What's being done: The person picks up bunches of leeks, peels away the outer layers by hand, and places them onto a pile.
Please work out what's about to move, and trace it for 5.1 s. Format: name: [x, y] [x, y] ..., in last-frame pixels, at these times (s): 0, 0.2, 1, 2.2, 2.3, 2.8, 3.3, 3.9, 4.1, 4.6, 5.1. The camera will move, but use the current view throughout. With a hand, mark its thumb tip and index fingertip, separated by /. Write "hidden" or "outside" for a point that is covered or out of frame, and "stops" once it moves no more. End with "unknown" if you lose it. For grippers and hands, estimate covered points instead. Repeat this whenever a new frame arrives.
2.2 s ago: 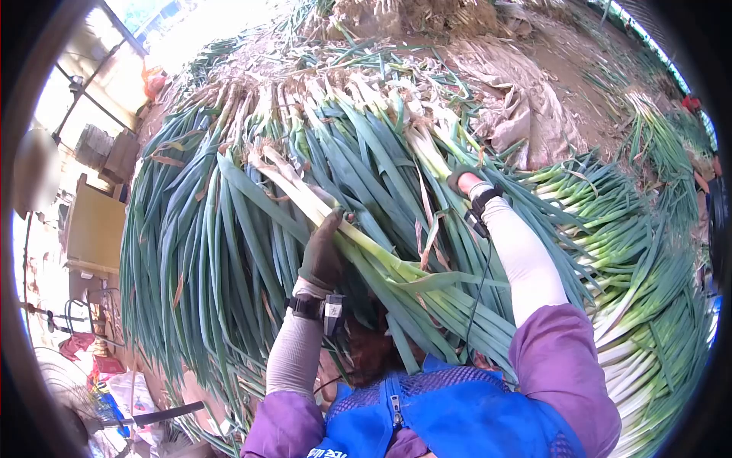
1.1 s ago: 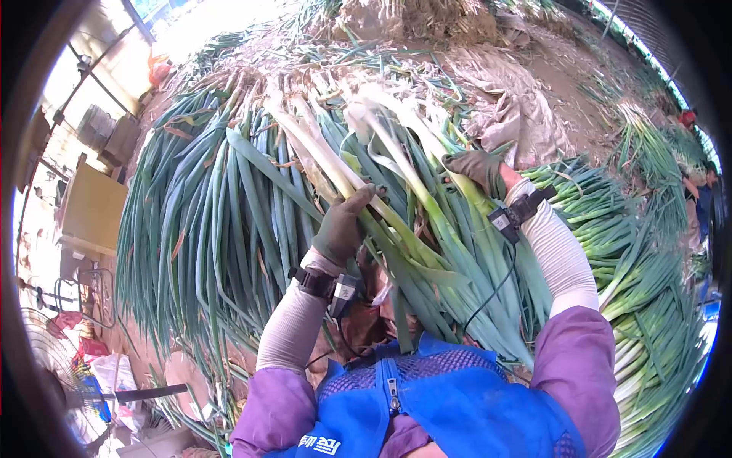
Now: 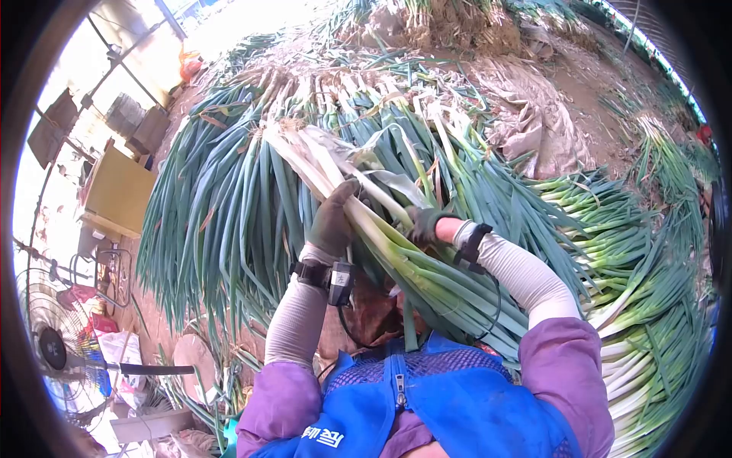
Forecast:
bunch of leeks: [377, 235] [376, 229] [198, 181] hidden hidden [290, 323] [334, 280] [363, 285] [366, 287] stops
left hand: [348, 186]/[357, 181] [345, 187]/[356, 183] [90, 102]/[100, 61] unknown
right hand: [405, 236]/[409, 222] [401, 215]/[404, 206] [446, 91]/[420, 83] unknown

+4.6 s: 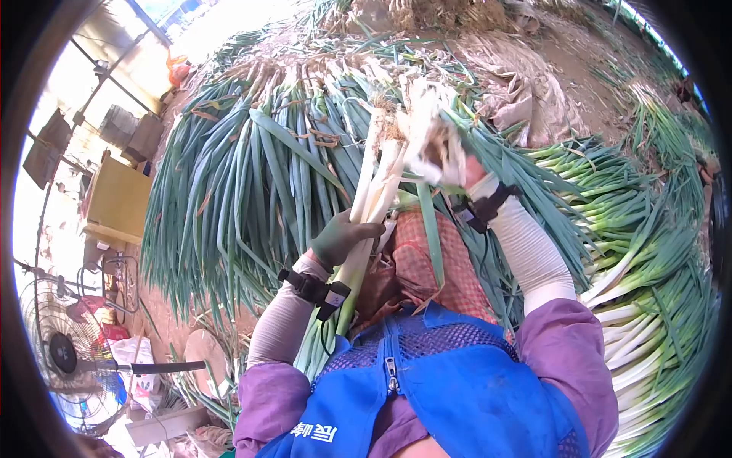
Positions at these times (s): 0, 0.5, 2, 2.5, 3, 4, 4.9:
bunch of leeks: [359, 250] [357, 253] [367, 249] [367, 251] [355, 253] [327, 262] [331, 239]
left hand: [381, 230]/[381, 226] [381, 235]/[382, 231] [391, 240]/[389, 231] [390, 247]/[387, 237] [372, 252]/[377, 242] [339, 263]/[343, 255] [329, 261]/[337, 254]
right hand: [418, 157]/[422, 132] [407, 157]/[401, 141] [502, 125]/[486, 119] [456, 127]/[455, 120] [438, 139]/[423, 138] [603, 189]/[607, 186] [304, 236]/[282, 226]

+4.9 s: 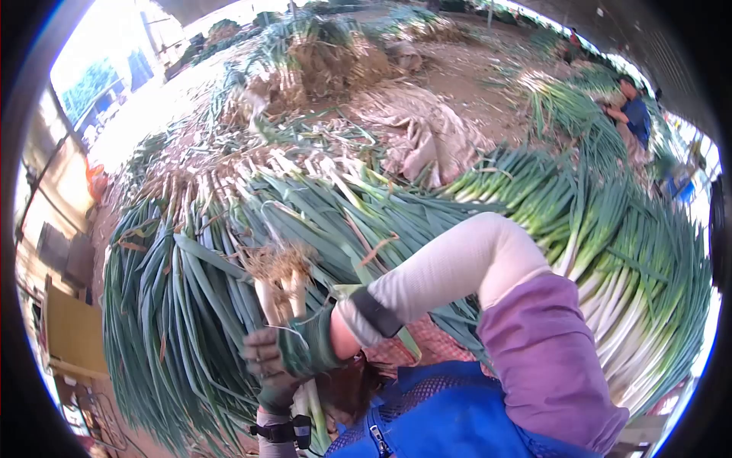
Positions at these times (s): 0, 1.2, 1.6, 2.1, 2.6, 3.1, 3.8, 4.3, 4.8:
bunch of leeks: [297, 355] [610, 256] [597, 258] [593, 246] [596, 243] [606, 241] [587, 234] [587, 234] hidden
bunch of leeks: hidden hidden hidden hidden hidden hidden hidden [400, 214] [365, 199]
left hand: [303, 374]/[307, 365] [232, 329]/[242, 308] [289, 323]/[295, 311] [305, 326]/[311, 317] [326, 318]/[332, 311] [324, 313]/[331, 306] [354, 304]/[360, 300] [342, 280]/[345, 278] [328, 291]/[334, 288]
right hand: [273, 364]/[249, 361] [598, 279]/[600, 285] [573, 279]/[572, 288] [588, 254]/[606, 254] [590, 246]/[608, 249] [605, 229]/[604, 228] [590, 257]/[598, 254] [474, 189]/[477, 185] [347, 190]/[354, 173]

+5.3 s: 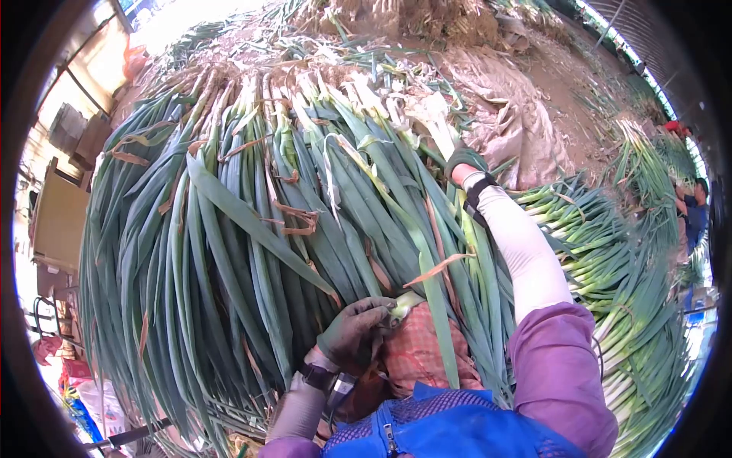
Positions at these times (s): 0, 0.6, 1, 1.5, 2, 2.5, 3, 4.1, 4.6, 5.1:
bunch of leeks: [471, 195] [476, 356] [438, 406] [430, 419] outside [457, 411] [425, 407] [498, 437] [490, 436] [494, 444]
left hand: [383, 312]/[392, 306] [457, 292]/[461, 262] [392, 333]/[419, 299] [373, 323]/[384, 308] [480, 414]/[490, 377] [449, 374]/[456, 355] [420, 362]/[428, 348] [497, 401]/[501, 373] [498, 400]/[499, 375] [493, 407]/[500, 384]
right hand: [450, 157]/[458, 153] [428, 278]/[445, 222] [419, 341]/[423, 298] [445, 407]/[453, 380] [476, 367]/[460, 263] [450, 275]/[442, 229] [651, 95]/[639, 70] [618, 33]/[618, 26] [457, 259]/[443, 189] [583, 93]/[597, 74]

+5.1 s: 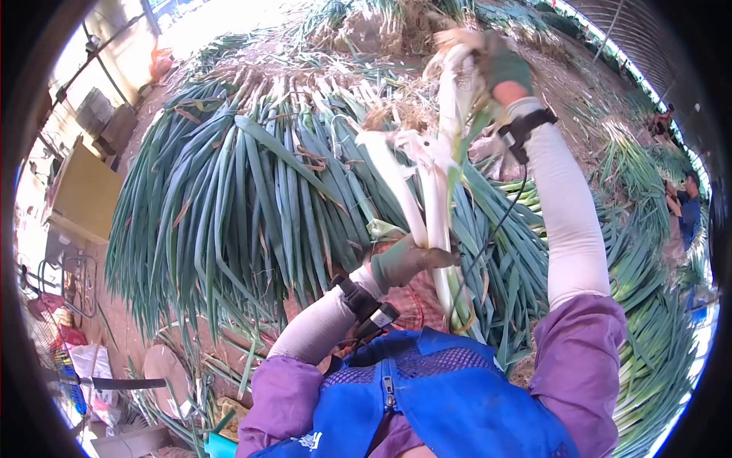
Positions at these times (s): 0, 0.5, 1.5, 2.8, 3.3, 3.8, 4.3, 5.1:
bunch of leeks: [438, 250] [435, 247] [439, 249] [453, 277] [457, 279] [453, 278] [422, 245] [262, 285]
left hand: [448, 262]/[454, 251] [446, 257]/[450, 243] [455, 258]/[455, 248] [450, 271]/[456, 262] [455, 274]/[461, 265] [453, 271]/[456, 260] [414, 229]/[418, 209] unknown
right hand: [472, 52]/[486, 41] [427, 147]/[418, 120] [441, 54]/[444, 47] [421, 130]/[420, 121] [414, 131]/[414, 120] [431, 145]/[431, 132] [518, 62]/[527, 33] [526, 277]/[528, 277]

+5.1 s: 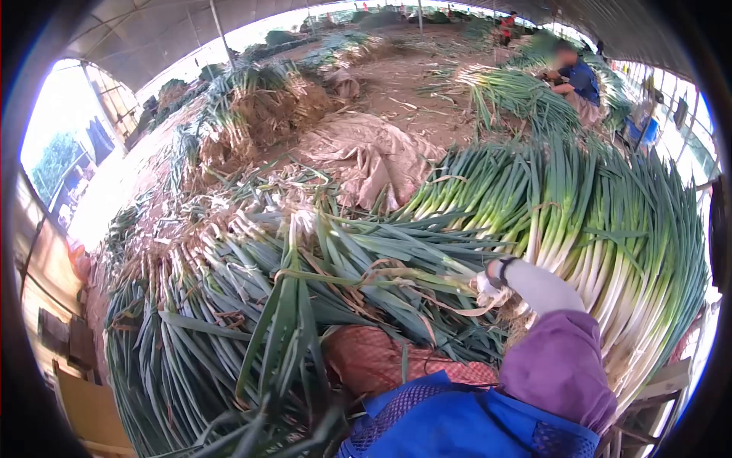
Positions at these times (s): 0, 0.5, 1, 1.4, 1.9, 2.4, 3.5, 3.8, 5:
bunch of leeks: [246, 441] [179, 365] [248, 375] [260, 381] [282, 372] [268, 373] [163, 443] [198, 437] [327, 389]
right hand: [466, 279]/[469, 276] [139, 202]/[157, 230] [253, 276]/[226, 268] [256, 254]/[228, 274] [320, 177]/[316, 166] [266, 234]/[262, 241] [216, 362]/[210, 353] [275, 346]/[276, 343] [324, 360]/[320, 357]

